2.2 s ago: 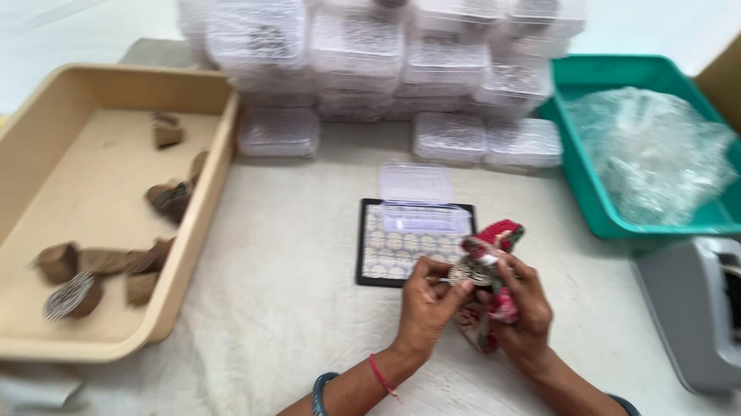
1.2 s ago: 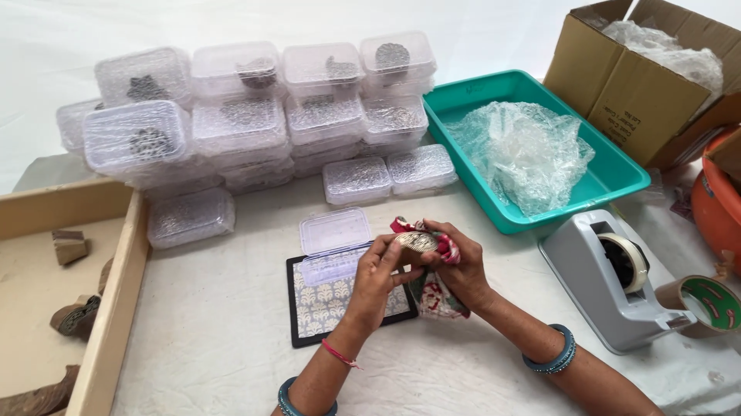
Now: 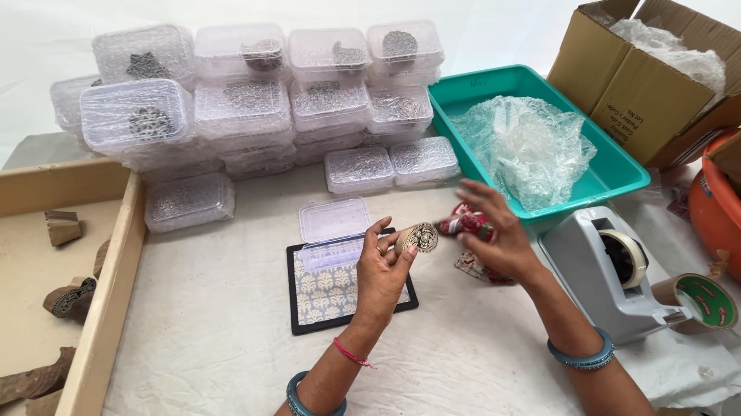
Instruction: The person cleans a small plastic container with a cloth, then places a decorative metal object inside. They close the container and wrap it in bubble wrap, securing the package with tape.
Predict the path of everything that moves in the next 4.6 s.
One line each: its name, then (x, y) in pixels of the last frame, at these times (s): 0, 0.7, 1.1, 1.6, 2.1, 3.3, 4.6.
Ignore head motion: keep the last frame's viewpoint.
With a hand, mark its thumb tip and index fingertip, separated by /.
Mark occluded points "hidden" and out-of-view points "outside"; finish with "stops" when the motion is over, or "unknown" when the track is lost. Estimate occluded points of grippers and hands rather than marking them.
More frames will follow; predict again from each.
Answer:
carved wooden paisley stamp: (418, 239) (426, 233) (407, 239) (341, 270) stops
red floral cloth: (475, 237) (490, 238) stops
clear hinged plastic container: (336, 240) (346, 250) (351, 264) (352, 259) (356, 259) (354, 269) (353, 271)
left hand: (414, 246)/(392, 219) (343, 264)/(325, 252) (354, 295)/(305, 246) (358, 304)/(305, 243) (360, 309)/(311, 243) (295, 266)/(314, 249) (343, 321)/(316, 253)
right hand: (461, 243)/(455, 200) (431, 245)/(425, 223) (409, 256)/(411, 223) (356, 284)/(350, 257) (367, 263)/(363, 239) (377, 276)/(372, 258) (377, 308)/(363, 241)

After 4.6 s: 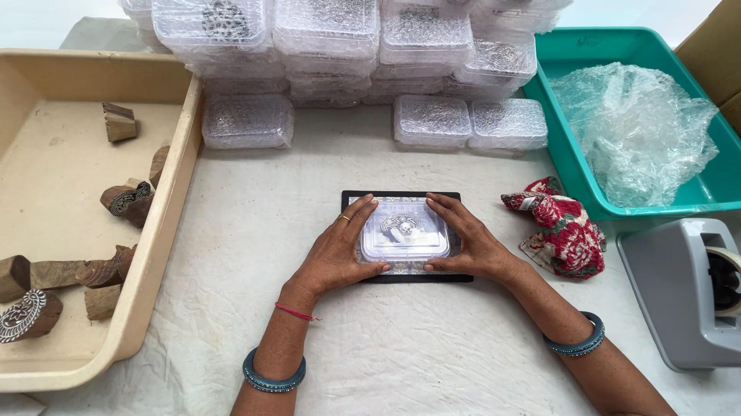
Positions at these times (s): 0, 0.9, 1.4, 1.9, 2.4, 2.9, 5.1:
carved wooden paisley stamp: (399, 225) (399, 225) (399, 225) (404, 236) (399, 246) (392, 249) (401, 233)
red floral cloth: (560, 230) (560, 230) (560, 230) (560, 230) (520, 208) (435, 221) (579, 253)
left hand: (390, 278)/(374, 203) (386, 276)/(374, 207) (391, 278)/(377, 197) (384, 228)/(372, 204) (381, 231)/(370, 203) (376, 227)/(363, 192) unknown
right hand: (426, 273)/(426, 201) (427, 270)/(426, 207) (426, 266)/(426, 201) (444, 256)/(452, 188) (518, 214)/(515, 188) (406, 209)/(399, 203) (410, 258)/(408, 216)

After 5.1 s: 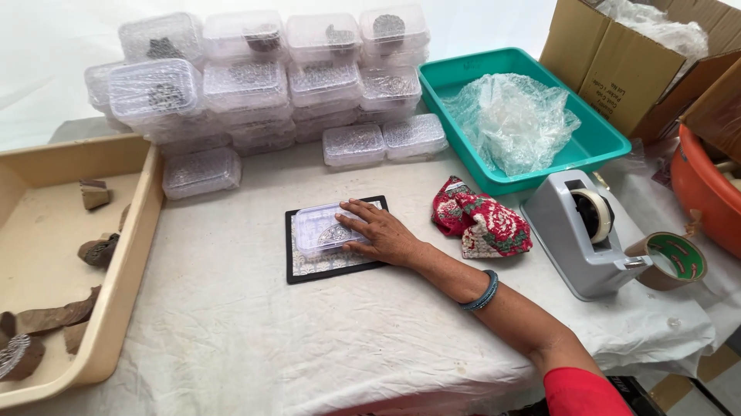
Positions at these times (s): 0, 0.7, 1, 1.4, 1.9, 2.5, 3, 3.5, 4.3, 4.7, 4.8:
bubble wrap sheet: (514, 120) (514, 120) (514, 120) (514, 120) (525, 115) (530, 81) (526, 93) (495, 92) (461, 79) (456, 51) (436, 74)
crumpled bubble wrap bunch: hidden hidden hidden hidden hidden hidden hidden hidden (493, 108) (505, 82) (510, 93)
right hand: (345, 247)/(338, 215) (351, 241)/(343, 212) (349, 245)/(341, 214) (400, 198)/(398, 174) (531, 90)/(534, 80) (576, 20)/(582, 20) (552, 19)/(558, 23) (509, 42)/(508, 51) (544, 28)/(554, 32) (459, 88)/(463, 60) (473, 80)/(467, 65)

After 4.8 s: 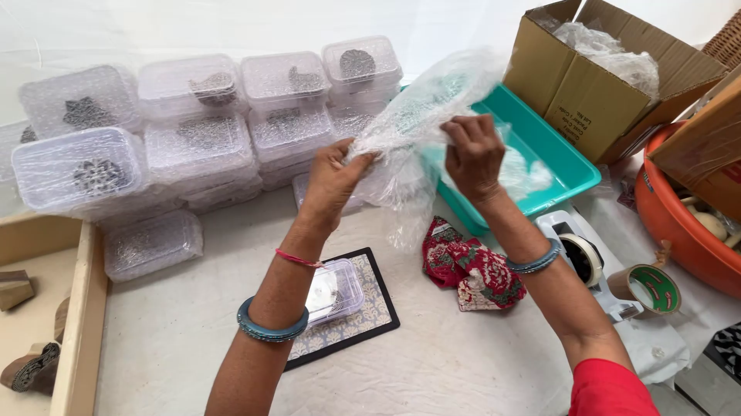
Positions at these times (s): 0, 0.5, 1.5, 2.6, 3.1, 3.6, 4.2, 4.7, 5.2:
bubble wrap sheet: (417, 133) (229, 283) (242, 273) (270, 305) (262, 312) (265, 317) (320, 342) (320, 331) (306, 349)
crumpled bubble wrap bunch: (509, 171) (516, 137) (496, 172) stops
left hand: (374, 154)/(379, 146) (146, 261)/(155, 248) (114, 291)/(124, 288) (265, 248)/(261, 253) (242, 284)/(241, 281) (192, 310)/(194, 305) (297, 314)/(246, 276) (331, 301)/(315, 304) (308, 305)/(289, 290)
right hand: (456, 137)/(451, 123) (526, 121)/(531, 96) (372, 172)/(365, 171) (355, 269)/(349, 264) (292, 284)/(308, 250) (365, 225)/(357, 233) (345, 245)/(340, 245) (332, 259)/(343, 257) (302, 288)/(308, 278)

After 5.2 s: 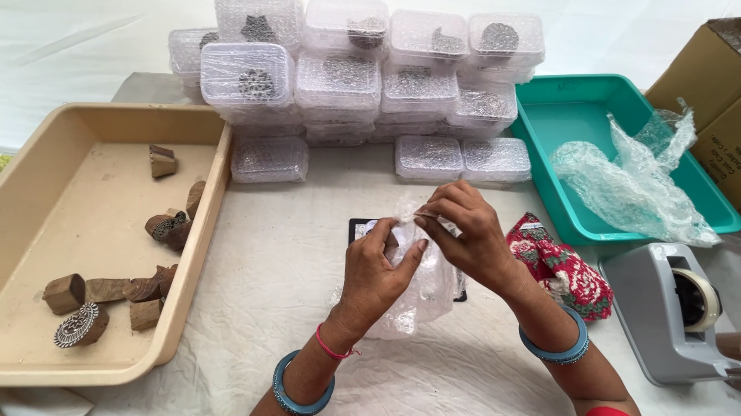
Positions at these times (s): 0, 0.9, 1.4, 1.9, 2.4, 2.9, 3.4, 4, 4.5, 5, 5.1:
bubble wrap sheet: (415, 272) (347, 199) (373, 215) (396, 236) (391, 245) (381, 245) (384, 247) (385, 252) (382, 248) (393, 248) (390, 250)
left hand: (416, 240)/(401, 223) (285, 173)/(299, 177) (255, 177)/(258, 198) (294, 211)/(306, 229) (286, 224)/(290, 230) (317, 251)/(303, 235) (357, 300)/(368, 283) (353, 307)/(353, 294) (372, 282)/(379, 256) (397, 260)/(403, 233) (398, 259)/(403, 231)
right hand: (416, 223)/(423, 216) (395, 263)/(397, 207) (475, 152)/(482, 160) (429, 140)/(439, 121) (402, 271)/(404, 218) (414, 280)/(406, 219) (418, 284)/(408, 220) (438, 271)/(414, 226) (411, 289)/(405, 279) (478, 321)/(469, 312) (487, 332)/(478, 318)

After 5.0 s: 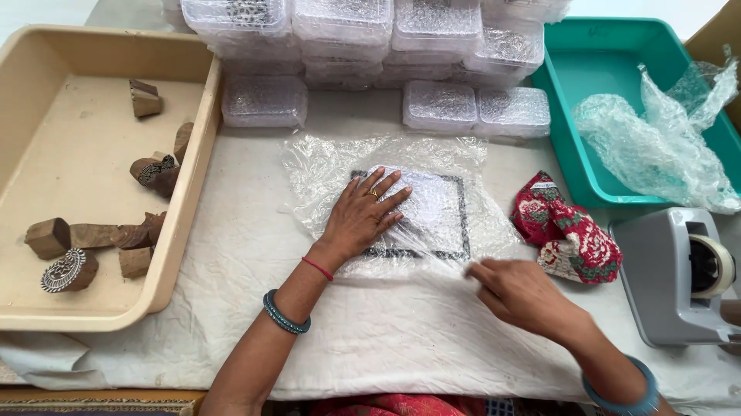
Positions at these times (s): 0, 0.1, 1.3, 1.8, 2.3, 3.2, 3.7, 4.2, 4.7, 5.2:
bubble wrap sheet: (399, 206) (396, 207) (408, 219) (400, 222) (417, 222) (421, 219) (409, 222) (405, 222) (408, 221) (416, 221)
left hand: (403, 219)/(410, 191) (404, 217)/(411, 189) (384, 241)/(366, 176) (399, 242)/(390, 170) (375, 190)/(359, 150) (324, 155)/(334, 136) (364, 209)/(342, 153) (324, 245)/(304, 170) (393, 222)/(383, 171) (391, 240)/(382, 160)
right hand: (483, 285)/(474, 275) (491, 295)/(483, 281) (432, 232)/(440, 165) (433, 241)/(433, 174) (479, 199)/(489, 169) (503, 178)/(504, 160) (389, 233)/(399, 173) (397, 235)/(394, 179) (440, 213)/(444, 171) (464, 166)/(466, 167)

